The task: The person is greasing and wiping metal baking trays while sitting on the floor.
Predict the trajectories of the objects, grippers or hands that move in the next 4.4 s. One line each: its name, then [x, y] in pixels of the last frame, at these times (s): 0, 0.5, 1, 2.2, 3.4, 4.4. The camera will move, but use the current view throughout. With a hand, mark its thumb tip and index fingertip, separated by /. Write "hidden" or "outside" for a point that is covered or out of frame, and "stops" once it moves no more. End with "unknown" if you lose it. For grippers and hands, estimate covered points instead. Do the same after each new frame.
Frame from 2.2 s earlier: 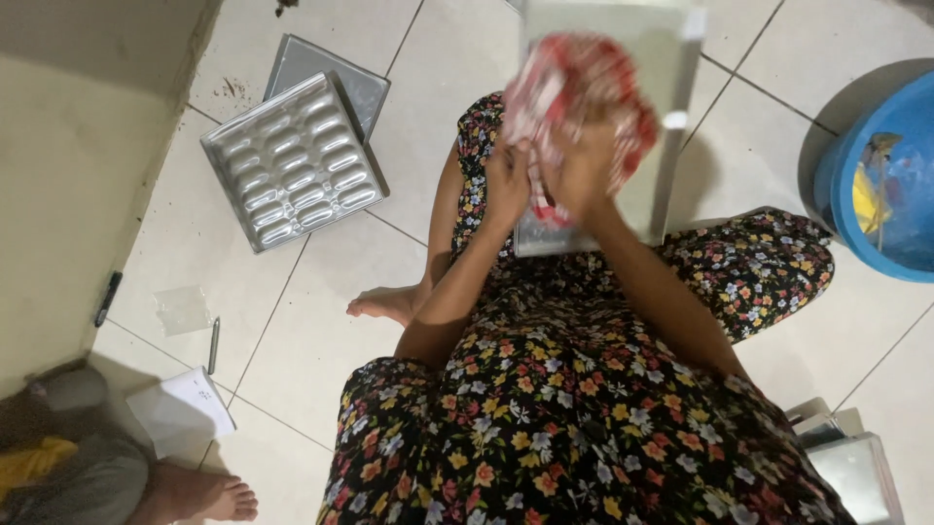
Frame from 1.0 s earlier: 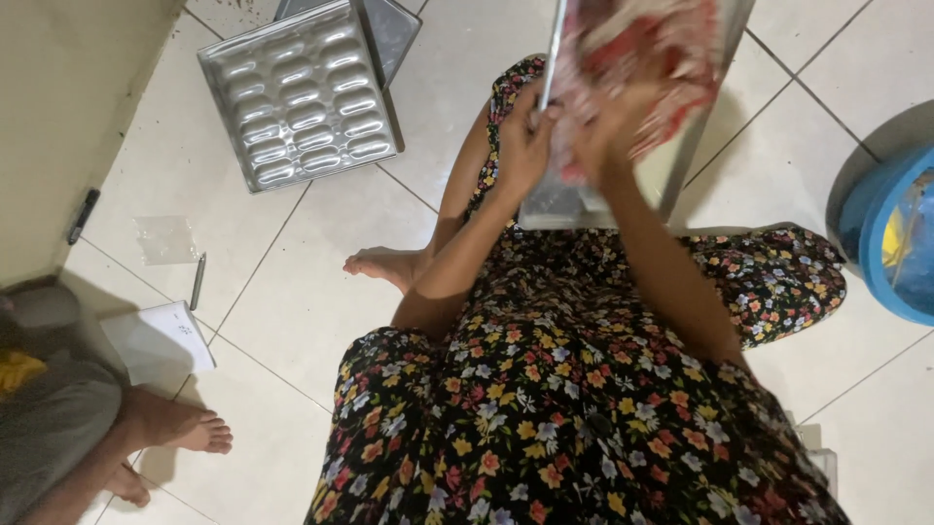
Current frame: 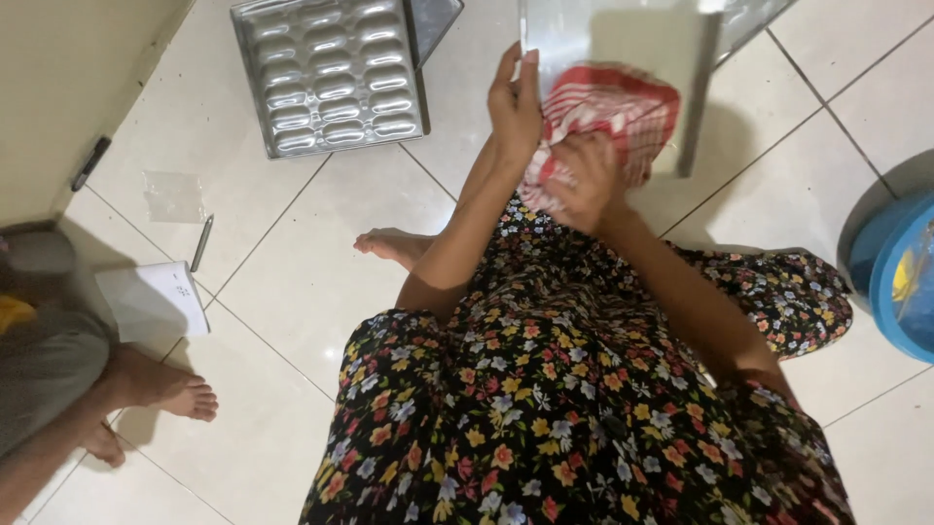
flat rectangular metal baking tray: [616, 58] [606, 60] [584, 52] [630, 76] [580, 45] [573, 42]
red and white checked cloth: [606, 128] [647, 108] [585, 125] [668, 65] [566, 86] [596, 92]
left hand: [531, 59]/[529, 41] [546, 96]/[512, 31] [478, 93]/[547, 108] [541, 88]/[535, 68] [469, 131]/[510, 67] [498, 34]/[497, 35]
right hand: [541, 191]/[548, 171] [591, 135]/[608, 140] [537, 173]/[547, 151] [610, 70]/[644, 38] [525, 120]/[538, 94] [545, 109]/[560, 110]

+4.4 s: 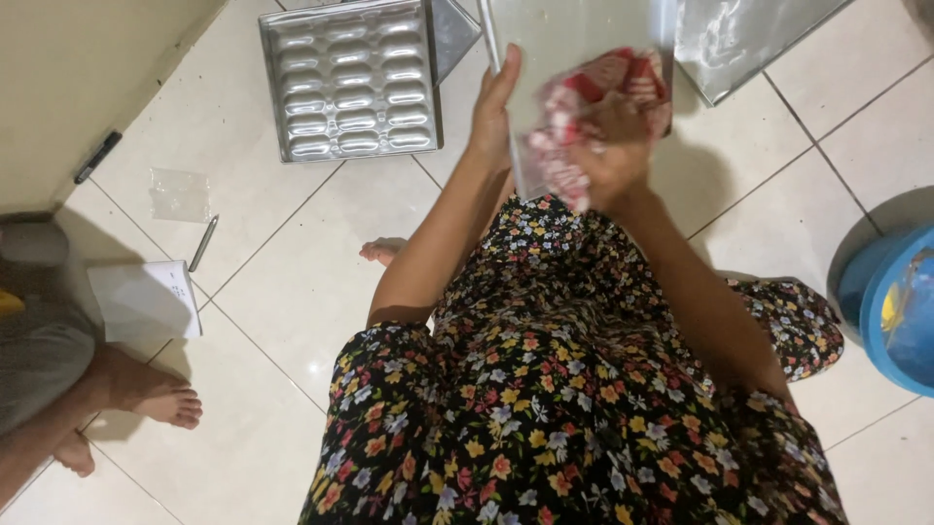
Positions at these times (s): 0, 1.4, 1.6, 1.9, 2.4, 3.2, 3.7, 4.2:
flat rectangular metal baking tray: [581, 66] [625, 66] [641, 58] [624, 73] [619, 72] [618, 51] [618, 56] [578, 40]
red and white checked cloth: [601, 114] [699, 57] [631, 35] [701, 36] [700, 34] [567, 48] [570, 45] [555, 66]
left hand: [511, 52]/[508, 54] [543, 84]/[574, 79] [548, 84]/[583, 94] [532, 102]/[548, 94] [518, 105]/[532, 99] [512, 72]/[549, 54] [519, 81]/[557, 69] [484, 65]/[507, 40]
right hand: [552, 127]/[565, 129] [670, 48]/[685, 18] [602, 52]/[611, 43] outside outside [529, 83]/[520, 65] [525, 62]/[517, 50] [512, 125]/[504, 100]

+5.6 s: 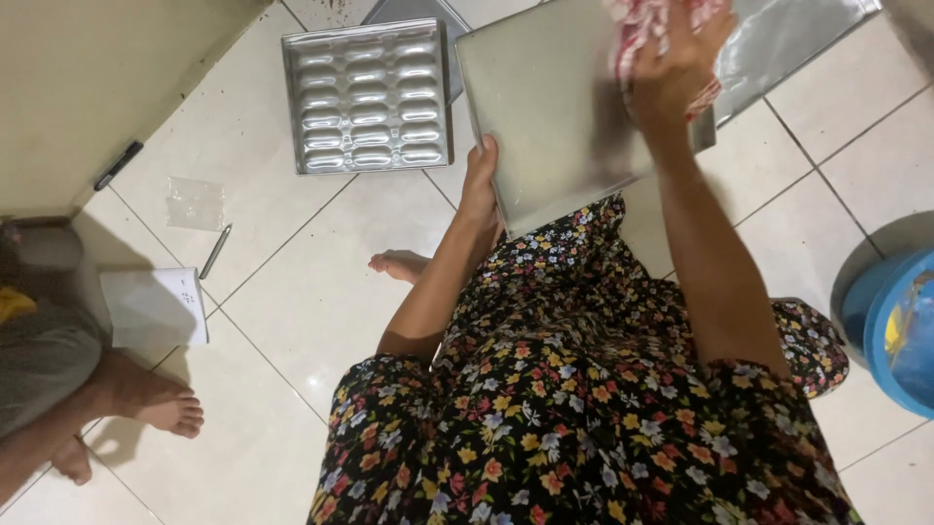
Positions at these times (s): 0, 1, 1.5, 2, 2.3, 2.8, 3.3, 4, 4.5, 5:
flat rectangular metal baking tray: [584, 102] [592, 93] [548, 63] [553, 66] [524, 61] [515, 52] [537, 73] [563, 74] [574, 93] [553, 64]
red and white checked cloth: [668, 44] [545, 76] [526, 94] [509, 121] [608, 66] [553, 117] [590, 82] [534, 113] [531, 79] [516, 102]
left hand: [488, 139]/[506, 128] [491, 129]/[529, 135] [457, 91]/[503, 82] [433, 91]/[480, 76] [400, 99]/[447, 71] [445, 74]/[480, 62] [446, 113]/[497, 77] [462, 108]/[480, 77] [479, 110]/[515, 91] [441, 87]/[488, 67]
right hand: [656, 30]/outside [529, 91]/[532, 72] [495, 164]/[495, 145] [487, 204]/[482, 168] [578, 114]/[583, 113] [525, 183]/[542, 160] [580, 121]/[591, 112] [525, 178]/[528, 145] [498, 122]/[513, 106] [490, 175]/[493, 153]

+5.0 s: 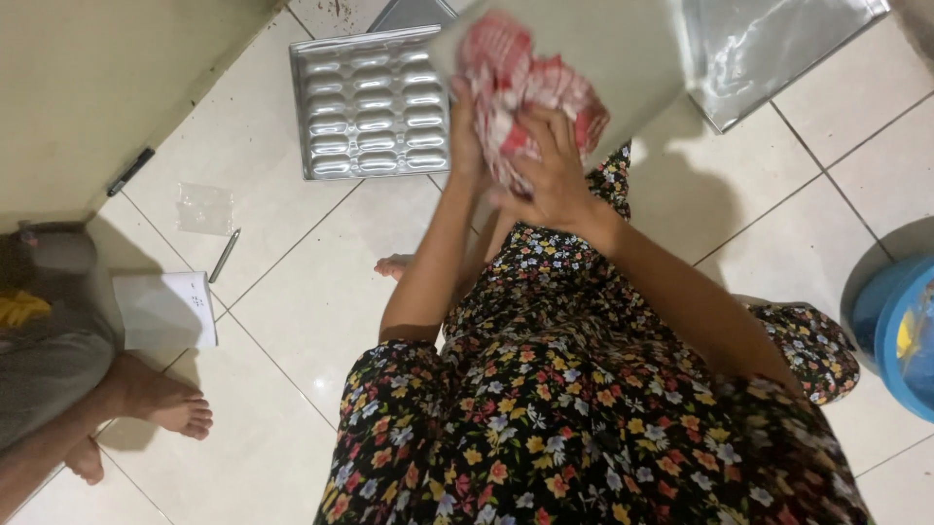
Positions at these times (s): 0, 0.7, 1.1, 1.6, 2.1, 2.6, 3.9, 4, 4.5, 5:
flat rectangular metal baking tray: [566, 61] [485, 45] [552, 71] [524, 40] [524, 65] [594, 65] [631, 91] [636, 102] [600, 50] [591, 50]
red and white checked cloth: [528, 99] [542, 95] [540, 107] [539, 94] [599, 50] [535, 59] [554, 106] [554, 111] [478, 44] [625, 8]
left hand: [452, 83]/[500, 64] [424, 67]/[465, 53] [480, 58]/[508, 56] [442, 85]/[475, 92] [442, 105]/[477, 82] [517, 107]/[527, 99] [538, 103]/[553, 89] [553, 106]/[554, 99] [471, 73]/[450, 54] [638, 102]/[587, 21]
right hand: [501, 173]/[503, 151] [519, 165]/[525, 122] [515, 154]/[536, 117] [514, 156]/[526, 129] [600, 83]/[610, 81] [525, 117]/[495, 93] [588, 124]/[586, 137] [598, 112]/[605, 132] [651, 24]/[656, 52] [624, 76]/[612, 117]

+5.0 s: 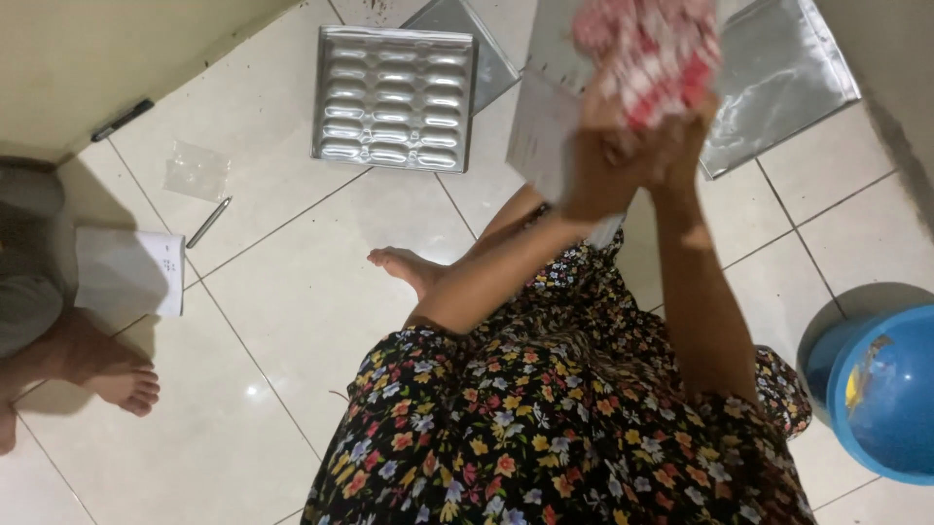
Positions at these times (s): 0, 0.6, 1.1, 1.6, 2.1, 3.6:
flat rectangular metal baking tray: [613, 88] [637, 86] [646, 72] [650, 67] [655, 67] [636, 75]
red and white checked cloth: [649, 55] [670, 71] [663, 71] [679, 93] [659, 107] [603, 95]
left hand: [649, 142]/[614, 61] [690, 131]/[665, 66] [685, 143]/[670, 89] [694, 161]/[694, 102] [687, 153]/[688, 135] [663, 128]/[666, 81]
right hand: [639, 116]/[622, 151] [693, 78]/[704, 69] [726, 70]/[679, 89] [727, 67]/[755, 46] [764, 66]/[795, 34] [737, 84]/[716, 94]

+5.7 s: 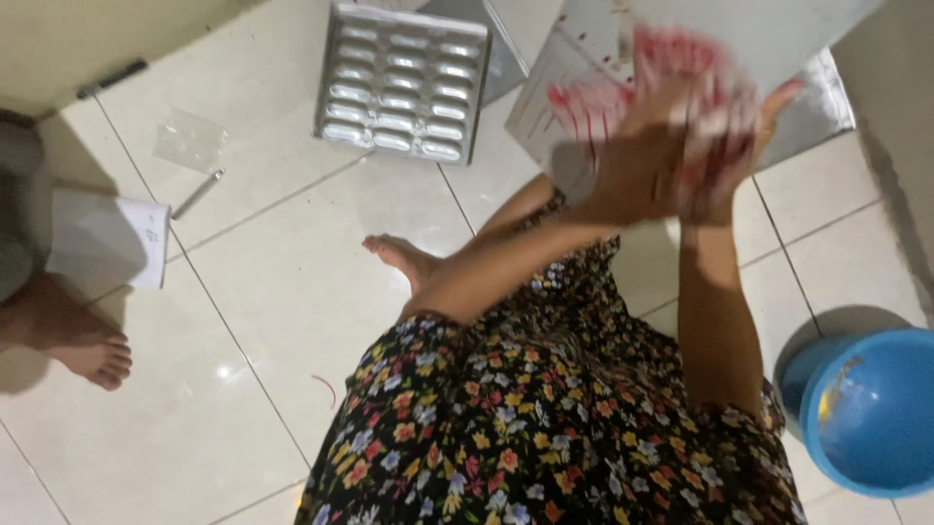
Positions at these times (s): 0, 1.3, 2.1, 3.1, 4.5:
flat rectangular metal baking tray: [679, 70] [656, 88] [650, 97] [616, 118] [633, 111]
red and white checked cloth: [679, 102] [649, 51] [560, 46] [543, 53] [643, 80]
left hand: [719, 165]/[716, 116] [639, 95]/[624, 72] [605, 77]/[577, 42] [600, 81]/[575, 43] [689, 114]/[685, 69]
right hand: [767, 131]/[751, 116] [720, 84]/[713, 80] [695, 84]/[739, 58] [696, 104]/[661, 152] [693, 108]/[682, 102]

